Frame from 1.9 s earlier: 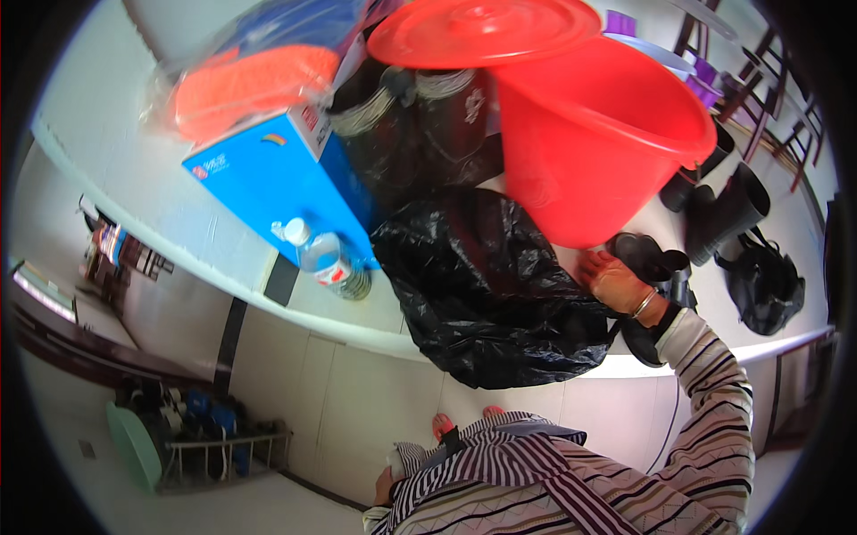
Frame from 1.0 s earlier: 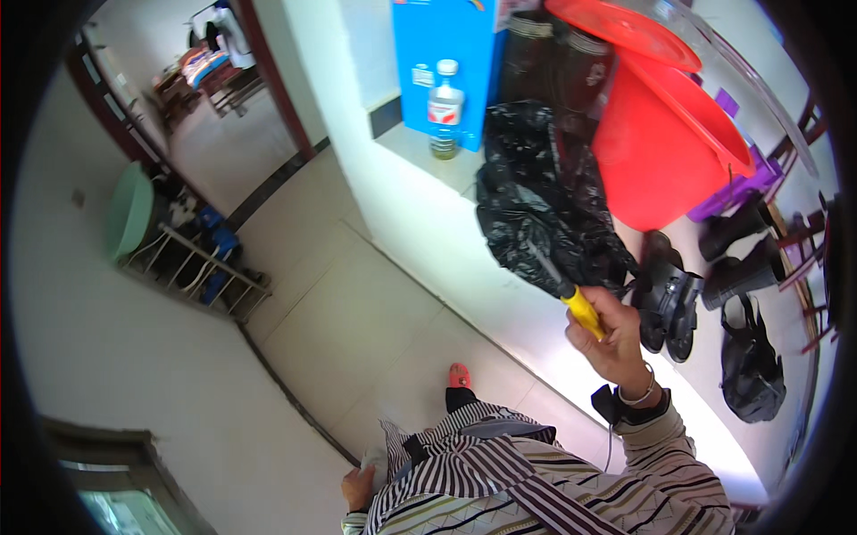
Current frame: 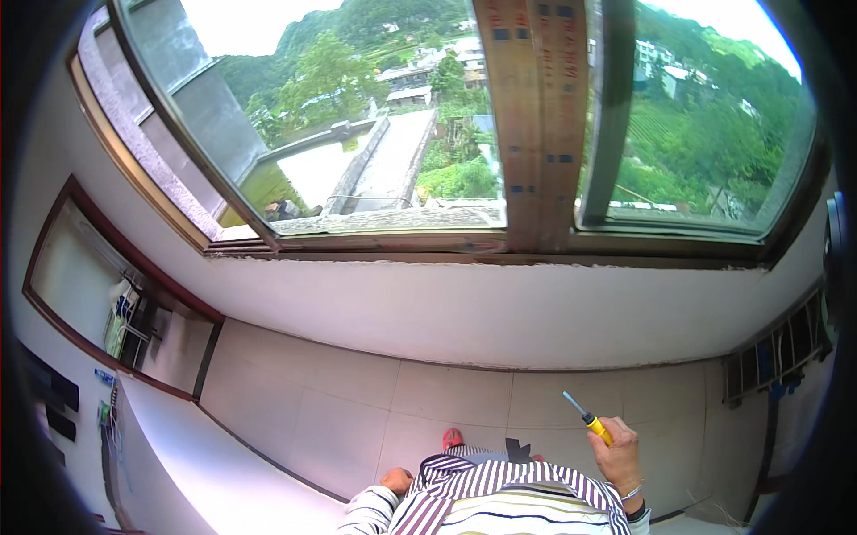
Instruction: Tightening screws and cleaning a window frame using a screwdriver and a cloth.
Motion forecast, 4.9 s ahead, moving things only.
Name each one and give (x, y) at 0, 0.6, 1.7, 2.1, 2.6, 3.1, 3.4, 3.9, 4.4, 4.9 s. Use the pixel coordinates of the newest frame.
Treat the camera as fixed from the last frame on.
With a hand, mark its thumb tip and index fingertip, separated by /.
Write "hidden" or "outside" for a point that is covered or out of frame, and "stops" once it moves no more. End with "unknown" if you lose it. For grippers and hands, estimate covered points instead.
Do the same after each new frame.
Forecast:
yellow-handled screwdriver: (593, 424) (432, 357) (289, 264) (280, 265) (288, 259) (271, 260) (266, 255) (282, 255) (274, 262) (276, 253)
grey-white cloth: hidden hidden (229, 306) (221, 267) stops
left hand: (417, 482)/(412, 483) (370, 453)/(372, 453) (222, 304)/(217, 296) (214, 256)/(211, 251) (218, 260)/(221, 258) stops
right hand: (593, 436)/(602, 424) (437, 374)/(439, 354) (294, 275)/(285, 261) (278, 275)/(276, 260) (290, 268)/(284, 253) (273, 271)/(267, 258) (265, 266)/(261, 252) (282, 263)/(278, 254) (271, 271)/(269, 256) (270, 256)/(275, 248)

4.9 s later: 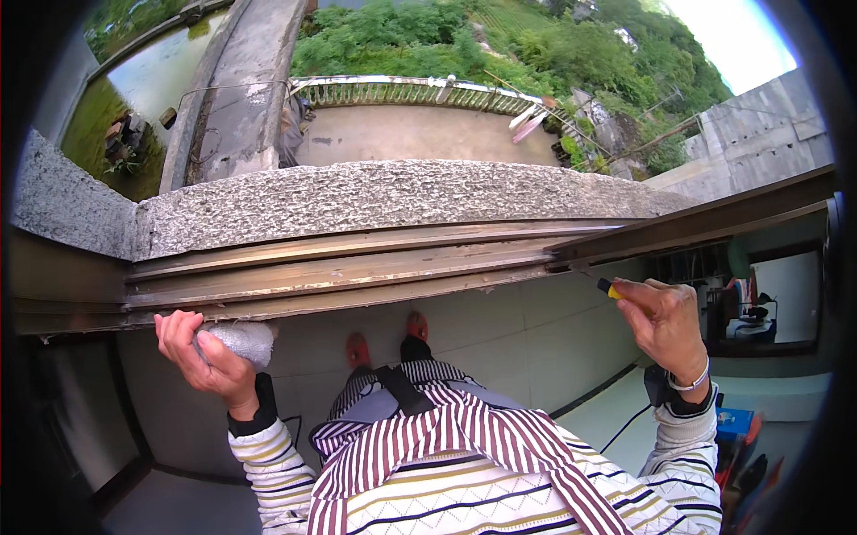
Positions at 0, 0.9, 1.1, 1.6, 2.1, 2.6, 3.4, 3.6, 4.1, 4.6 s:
yellow-handled screwdriver: (609, 289) (544, 294) (577, 288) (558, 279) (490, 290) (576, 278) (425, 293) (538, 300) (561, 281) (450, 294)
left hand: (202, 335)/(196, 314) (202, 324)/(198, 309) (199, 324)/(198, 310) (194, 325)/(193, 313) (192, 316)/(193, 307) (193, 320)/(194, 313) (197, 316)/(197, 310) (196, 324)/(196, 315) (198, 323)/(199, 314) (204, 322)/(203, 310)
right hand: (625, 304)/(622, 285) (574, 312)/(566, 298) (601, 308)/(592, 288) (580, 295)/(574, 277) (522, 305)/(508, 291) (595, 290)/(592, 273) (454, 314)/(445, 298) (560, 315)/(554, 296) (581, 294)/(578, 278) (485, 308)/(460, 291)

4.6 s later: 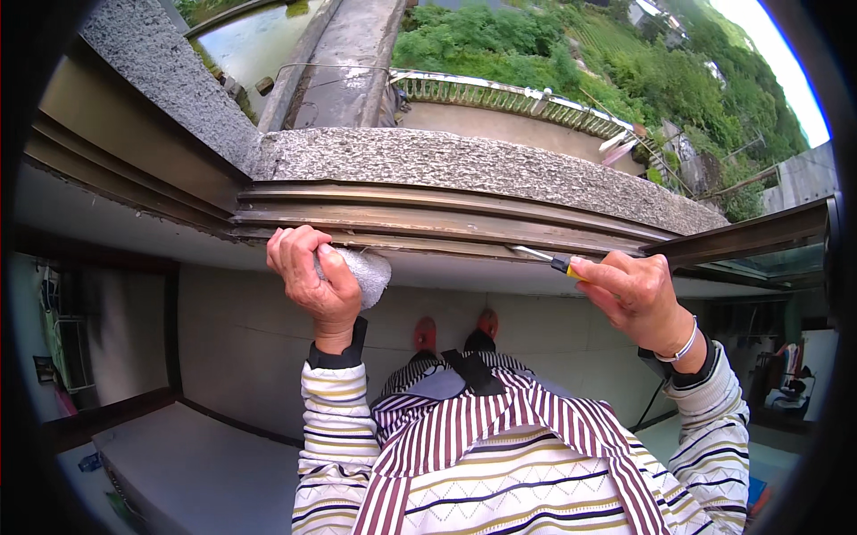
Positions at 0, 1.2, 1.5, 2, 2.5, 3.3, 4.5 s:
yellow-handled screwdriver: (565, 267) (677, 297) (681, 289) (675, 296) (654, 254) (685, 245) (702, 259)
grey-white cloth: (362, 274) (348, 279) (343, 281) (341, 291) (340, 292) (330, 304) (335, 301)
left hand: (324, 248)/(327, 237) (309, 266)/(307, 245) (307, 269)/(300, 246) (307, 281)/(299, 259) (304, 281)/(298, 257) (296, 295)/(289, 264) (297, 292)/(290, 259)
right hand: (590, 288)/(577, 264) (696, 319)/(694, 300) (704, 307)/(698, 277) (694, 329)/(699, 295) (651, 295)/(665, 255) (668, 241)/(678, 248) (692, 262)/(693, 266)

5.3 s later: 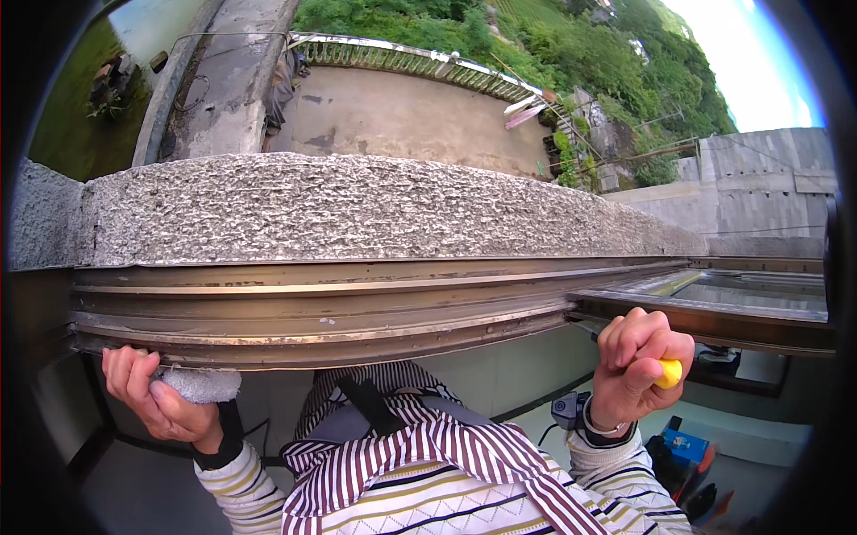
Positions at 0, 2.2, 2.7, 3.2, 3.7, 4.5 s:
yellow-handled screwdriver: (663, 370) (557, 412) (634, 398) (456, 429) (582, 369) (595, 315)
grey-white cloth: (202, 384) (198, 366) (200, 376) (205, 377) (204, 377) (201, 396)
left hand: (161, 386)/(145, 351) (146, 363)/(144, 345) (154, 370)/(150, 349) (165, 369)/(162, 349) (164, 376)/(157, 350) (160, 394)/(148, 364)
right hand: (651, 378)/(643, 352) (534, 398)/(557, 379) (674, 459)/(661, 418) (561, 480)/(514, 453) (666, 401)/(627, 385) (692, 284)/(645, 296)

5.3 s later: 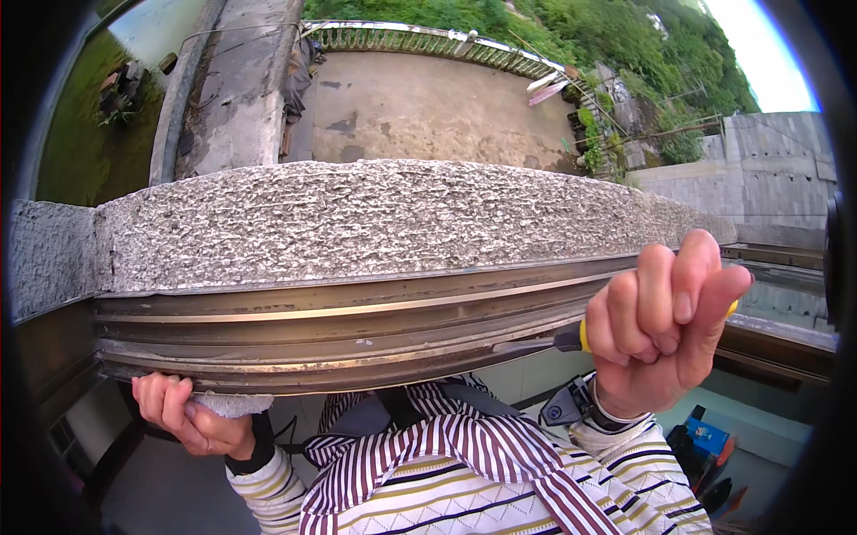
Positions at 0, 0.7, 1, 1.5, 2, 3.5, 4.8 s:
yellow-handled screwdriver: (580, 337) (573, 351) (569, 358) (637, 357) (612, 358) (591, 359) (639, 352)
grey-white cloth: (234, 404) (234, 397) (234, 394) (231, 393) stops
left hand: (191, 408)/(179, 381) (194, 399)/(183, 374) (195, 397)/(185, 372) (190, 396)/(178, 369) (185, 397)/(174, 370) (194, 396)/(182, 373) (190, 391)/(178, 364)
right hand: (744, 273)/(678, 312) (715, 322)/(650, 326) (739, 310)/(677, 345) (715, 400)/(677, 386) (685, 371)/(656, 381) (625, 353)/(613, 352) (670, 352)/(655, 350)

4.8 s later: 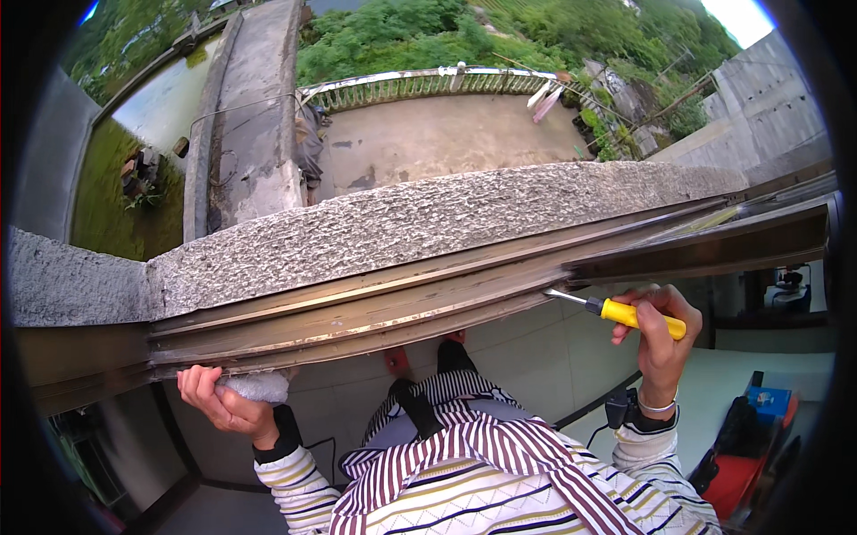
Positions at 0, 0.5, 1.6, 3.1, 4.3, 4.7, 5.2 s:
yellow-handled screwdriver: (615, 312) (487, 357) (595, 318) (593, 341) (576, 351) (546, 375) (672, 351)
right hand: (647, 303)/(635, 307) (531, 362)/(528, 350) (632, 308)/(617, 319) (566, 357)/(609, 344) (565, 349)/(572, 344) (546, 380)/(542, 368) (688, 367)/(685, 352)

